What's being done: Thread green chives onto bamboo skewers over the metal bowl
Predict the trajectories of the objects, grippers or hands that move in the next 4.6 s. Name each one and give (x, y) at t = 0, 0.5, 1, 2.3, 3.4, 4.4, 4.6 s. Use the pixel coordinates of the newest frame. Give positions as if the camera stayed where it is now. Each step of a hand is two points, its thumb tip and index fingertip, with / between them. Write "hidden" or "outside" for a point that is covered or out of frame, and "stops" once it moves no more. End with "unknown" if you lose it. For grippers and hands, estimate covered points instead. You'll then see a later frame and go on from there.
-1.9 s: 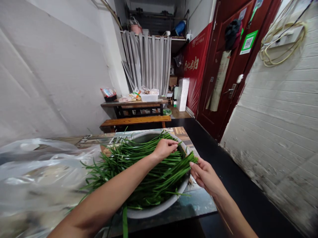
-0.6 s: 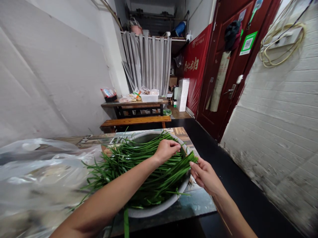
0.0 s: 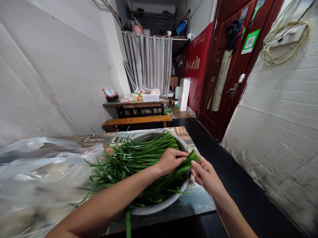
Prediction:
thin bamboo skewer: (211, 196) (208, 192) (207, 189) (210, 189) (210, 193) (208, 188) (208, 188)
left hand: (186, 157)/(190, 154) (174, 151)/(176, 151) (175, 146)/(177, 147) (182, 144)/(183, 144) (187, 154)/(188, 153) (179, 147)/(180, 146) (179, 147)/(180, 147)
right hand: (193, 161)/(189, 157) (198, 168)/(195, 167) (195, 165)/(193, 163) (192, 159)/(190, 156) (193, 159)/(190, 154) (194, 161)/(192, 162) (192, 160)/(191, 161)

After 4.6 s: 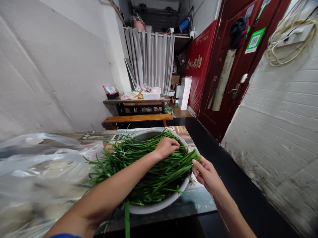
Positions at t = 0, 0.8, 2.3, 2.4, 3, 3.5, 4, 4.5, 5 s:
thin bamboo skewer: (209, 189) (209, 188) (209, 191) (209, 191) (209, 191) (207, 195) (208, 193) (207, 191) (208, 190)
left hand: (179, 147)/(181, 146) (182, 143)/(184, 144) (183, 145)/(185, 144) (183, 145)/(184, 143) (183, 148)/(185, 145) (173, 147)/(176, 147) (173, 145)/(172, 146) (174, 144)/(176, 144) (183, 143)/(185, 143)
right hand: (193, 160)/(192, 161) (193, 159)/(191, 160) (192, 159)/(189, 156) (192, 160)/(189, 156) (192, 159)/(190, 156) (196, 168)/(193, 164) (197, 169)/(194, 164) (195, 165)/(192, 162) (192, 160)/(190, 155)

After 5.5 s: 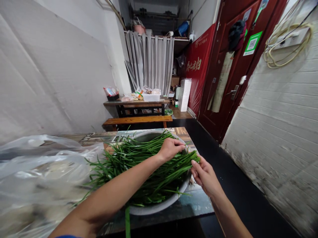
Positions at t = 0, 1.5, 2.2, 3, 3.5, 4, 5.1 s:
bunch of green chives: (178, 169) (179, 173) (179, 171) (178, 169) (186, 173) (190, 158) (174, 175)
thin bamboo skewer: (209, 192) (206, 193) (206, 190) (207, 192) (218, 182) (227, 177) (200, 197)
left hand: (186, 147)/(186, 147) (174, 149)/(176, 150) (177, 145)/(178, 145) (188, 147)/(187, 147) (155, 146)/(156, 147) (168, 151)/(174, 170) (178, 155)/(180, 155)
right hand: (193, 160)/(189, 156) (196, 172)/(196, 176) (195, 168)/(196, 173) (194, 163)/(194, 167) (213, 173)/(212, 179) (222, 153)/(224, 160) (192, 172)/(192, 178)

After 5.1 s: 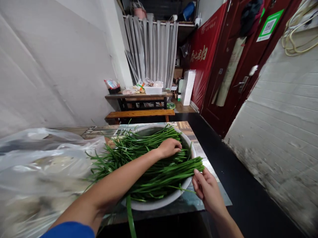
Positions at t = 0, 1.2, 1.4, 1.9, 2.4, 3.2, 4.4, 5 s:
left hand: (181, 151)/(182, 151) (184, 148)/(187, 146) (186, 158)/(190, 156) (176, 151)/(177, 152) (180, 148)/(181, 149) (182, 146)/(181, 146) (185, 159)/(191, 156) (177, 151)/(178, 151)
right hand: (195, 169)/(195, 175) (192, 164)/(192, 169) (193, 166)/(191, 165) (196, 176)/(195, 175) (196, 173)/(194, 173) (193, 165)/(191, 163) (194, 166)/(191, 160) (195, 170)/(194, 169)

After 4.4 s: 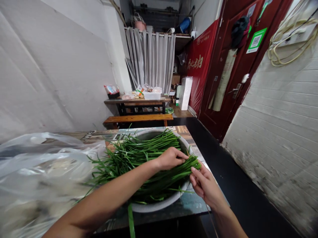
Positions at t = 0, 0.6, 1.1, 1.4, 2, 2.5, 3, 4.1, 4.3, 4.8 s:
left hand: (184, 161)/(190, 158) (176, 154)/(177, 154) (180, 148)/(180, 148) (185, 152)/(185, 151) (186, 152)/(186, 151) (173, 148)/(176, 148) (175, 153)/(177, 150) (174, 146)/(173, 146) (173, 144)/(172, 145) (180, 143)/(182, 145)
right hand: (193, 167)/(190, 162) (194, 171)/(192, 170) (193, 169)/(191, 166) (192, 166)/(190, 161) (192, 166)/(190, 161) (195, 173)/(193, 170) (195, 173)/(193, 171) (194, 170)/(193, 170) (194, 170)/(193, 170) (193, 167)/(190, 162)

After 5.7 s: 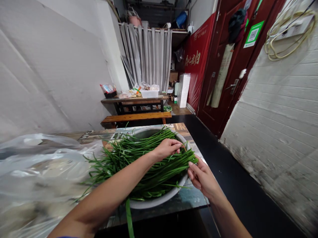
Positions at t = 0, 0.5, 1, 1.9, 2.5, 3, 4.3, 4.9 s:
left hand: (184, 145)/(185, 148) (176, 151)/(178, 152) (175, 145)/(177, 145) (184, 145)/(186, 142) (185, 147)/(185, 139) (167, 146)/(170, 145) (178, 149)/(179, 149) (180, 141)/(182, 141)
right hand: (190, 162)/(187, 157) (191, 167)/(189, 163) (192, 168)/(191, 167) (190, 161)/(188, 157) (190, 160)/(187, 156) (193, 170)/(191, 166) (193, 173)/(191, 165) (192, 168)/(189, 160)

